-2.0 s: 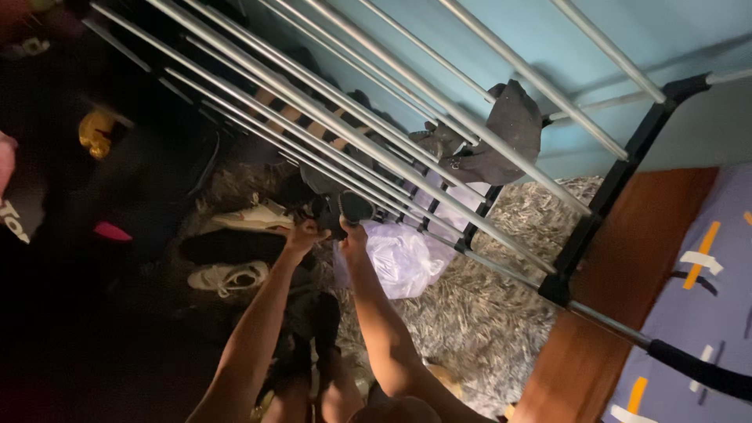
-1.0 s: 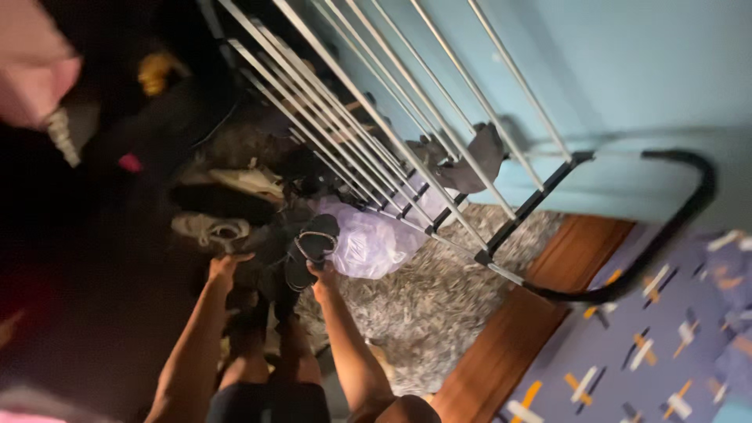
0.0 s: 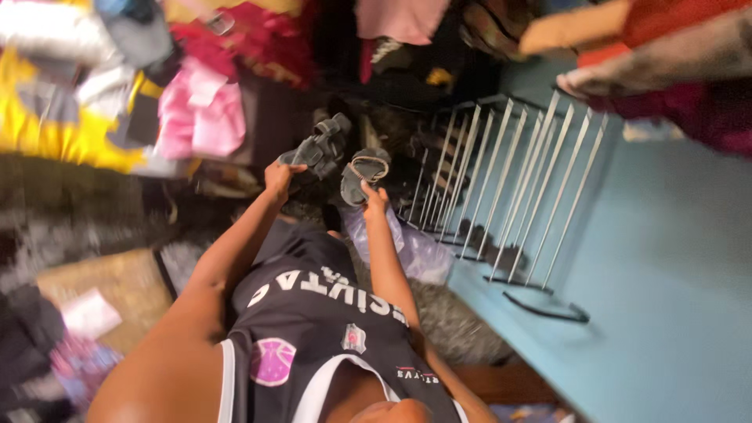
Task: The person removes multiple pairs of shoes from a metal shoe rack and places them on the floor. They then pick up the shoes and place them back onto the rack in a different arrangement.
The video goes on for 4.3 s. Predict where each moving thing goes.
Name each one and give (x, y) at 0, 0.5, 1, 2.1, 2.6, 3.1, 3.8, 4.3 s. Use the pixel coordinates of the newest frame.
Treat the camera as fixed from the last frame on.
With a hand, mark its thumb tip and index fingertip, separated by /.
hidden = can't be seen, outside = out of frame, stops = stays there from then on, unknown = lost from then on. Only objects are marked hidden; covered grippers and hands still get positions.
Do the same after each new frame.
grey wide-strap sandal: (320, 147) (275, 234) (197, 288) hidden hidden hidden hidden hidden
grey sandal with thin ankle strap: (364, 176) (316, 213) (215, 256) hidden hidden hidden hidden hidden
left hand: (304, 167)/(299, 154) (275, 249)/(268, 245) (206, 301)/(208, 309) (75, 316)/(100, 286) (96, 322)/(121, 283) (259, 224)/(281, 209) (404, 210)/(405, 208) (429, 221)/(420, 215)
right hand: (361, 174)/(371, 173) (316, 217)/(321, 209) (217, 262)/(221, 248) (106, 317)/(105, 303) (106, 326)/(102, 309) (330, 208)/(329, 189) (450, 247)/(431, 227) (434, 255)/(423, 243)

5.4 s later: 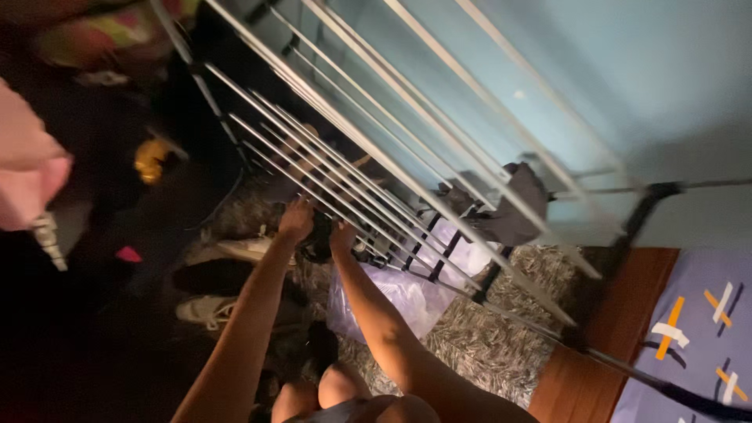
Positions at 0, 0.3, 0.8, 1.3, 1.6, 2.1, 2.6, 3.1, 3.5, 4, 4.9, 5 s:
pair of black flat shoes: (320, 235) (324, 232) (318, 234) (253, 348) outside outside outside hidden hidden hidden hidden hidden
blue pointed flat shoe: (296, 150) (296, 150) (296, 150) (296, 150) (296, 150) (296, 150) (296, 150) (296, 150) (296, 150) (296, 150) (286, 162) (282, 165)
blue pointed flat shoe: (334, 168) (334, 168) (334, 168) (334, 168) (334, 168) (334, 168) (334, 168) (334, 168) (334, 168) (334, 168) (308, 178) (310, 180)
left hand: (312, 210)/(317, 193) (332, 201)/(329, 195) (315, 262)/(313, 251) (268, 401)/(255, 382) outside outside outside outside outside (241, 214)/(254, 219) (265, 175)/(261, 176) (262, 181)/(259, 183)
right hand: (327, 216)/(342, 209) (325, 211)/(334, 203) (322, 252)/(328, 243) (278, 363)/(280, 347) outside/(240, 422) outside outside outside outside (305, 240)/(297, 252) (293, 200)/(303, 191) (301, 205)/(309, 197)

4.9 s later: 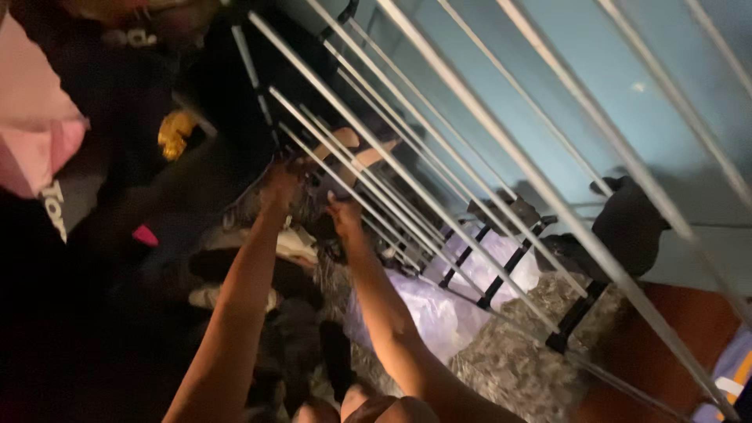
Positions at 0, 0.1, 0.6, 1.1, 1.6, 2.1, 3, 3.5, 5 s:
blue pointed flat shoe: (325, 149) (321, 152) (308, 238) outside outside outside hidden hidden (320, 294)
blue pointed flat shoe: (356, 168) (361, 173) (364, 268) outside outside outside hidden hidden (344, 305)
left hand: (300, 161)/(295, 162) (297, 167)/(292, 169) (270, 265)/(256, 247) outside outside outside unknown
right hand: (328, 192)/(338, 184) (335, 199)/(345, 190) (352, 302)/(364, 285) outside outside outside unknown

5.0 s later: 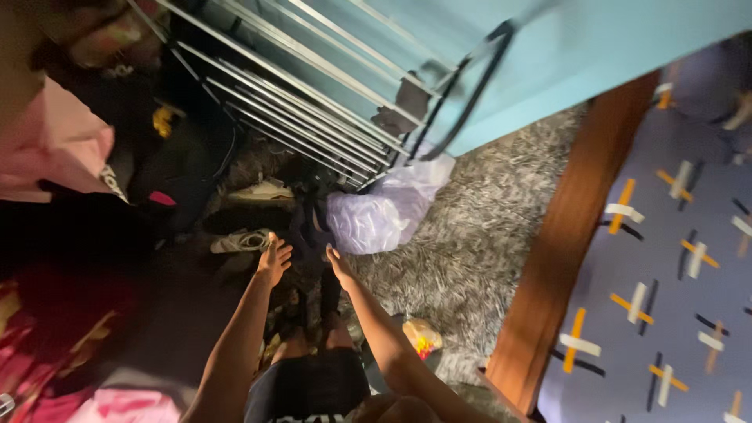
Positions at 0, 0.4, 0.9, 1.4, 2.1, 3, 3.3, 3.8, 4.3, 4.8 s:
black chunky shoe: hidden hidden (292, 189) (274, 222) (269, 261) (352, 282) (371, 268) stops
black chunky shoe: hidden hidden (324, 183) (312, 234) (302, 266) (368, 307) (384, 286) stops
left hand: (273, 229)/(283, 237) (285, 188)/(284, 186) (285, 165)/(281, 169) (258, 228)/(255, 222) (262, 267)/(253, 251) (363, 286)/(368, 269) (397, 287)/(379, 266) (401, 276)/(385, 269) (298, 238)/(290, 242) (268, 183)/(253, 172)
right hand: (325, 241)/(328, 243) (314, 202)/(333, 198) (318, 179)/(329, 174) (309, 225)/(310, 222) (302, 256)/(312, 238) (388, 311)/(401, 312) (407, 299)/(437, 316) (397, 269)/(386, 264) (331, 232)/(335, 236) (271, 200)/(285, 182)

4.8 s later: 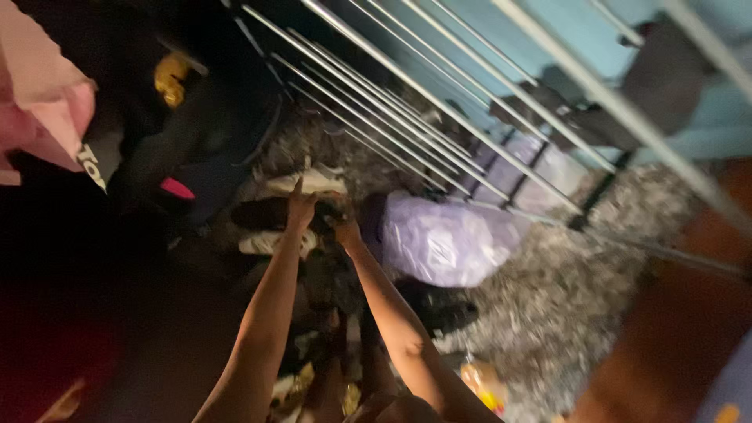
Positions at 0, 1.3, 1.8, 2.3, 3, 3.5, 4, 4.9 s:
navy sneaker with white sole: hidden (326, 255) (388, 318) (461, 315) (480, 302) stops
navy sneaker with white sole: hidden (355, 262) (471, 386) (579, 417) (493, 333) stops
left hand: (321, 186)/(301, 168) (323, 265)/(314, 265) (436, 385)/(432, 368) (529, 415)/(536, 399) (483, 399)/(479, 343) (400, 271)/(374, 237) (423, 182)/(411, 152) (405, 185)/(400, 172)
right hand: (322, 212)/(345, 188) (350, 289)/(361, 278) (446, 403)/(458, 395) outside (497, 395)/(542, 369) (401, 263)/(422, 243) (425, 177)/(430, 163) (420, 169)/(434, 170)

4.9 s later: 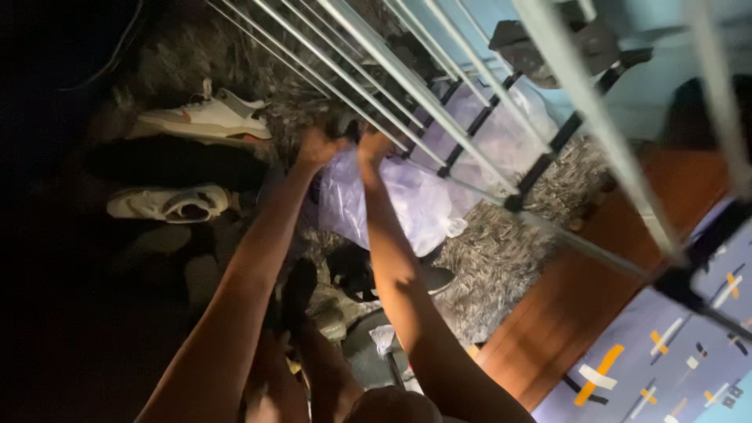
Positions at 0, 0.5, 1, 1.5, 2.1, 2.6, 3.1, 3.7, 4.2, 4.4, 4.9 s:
dark grey strapped sandal: (325, 127) (284, 210) (308, 285) (470, 400) (586, 418) hidden hidden hidden hidden hidden hidden
dark grey strapped sandal: (360, 125) (340, 188) (354, 274) (471, 417) outside hidden hidden hidden hidden hidden hidden
left hand: (348, 138)/(341, 118) (296, 238)/(285, 222) (322, 317)/(298, 296) outside/(426, 418) outside/(552, 409) outside unknown
right hand: (367, 116)/(385, 117) (328, 213)/(359, 198) (352, 305)/(388, 293) outside outside outside outside unknown

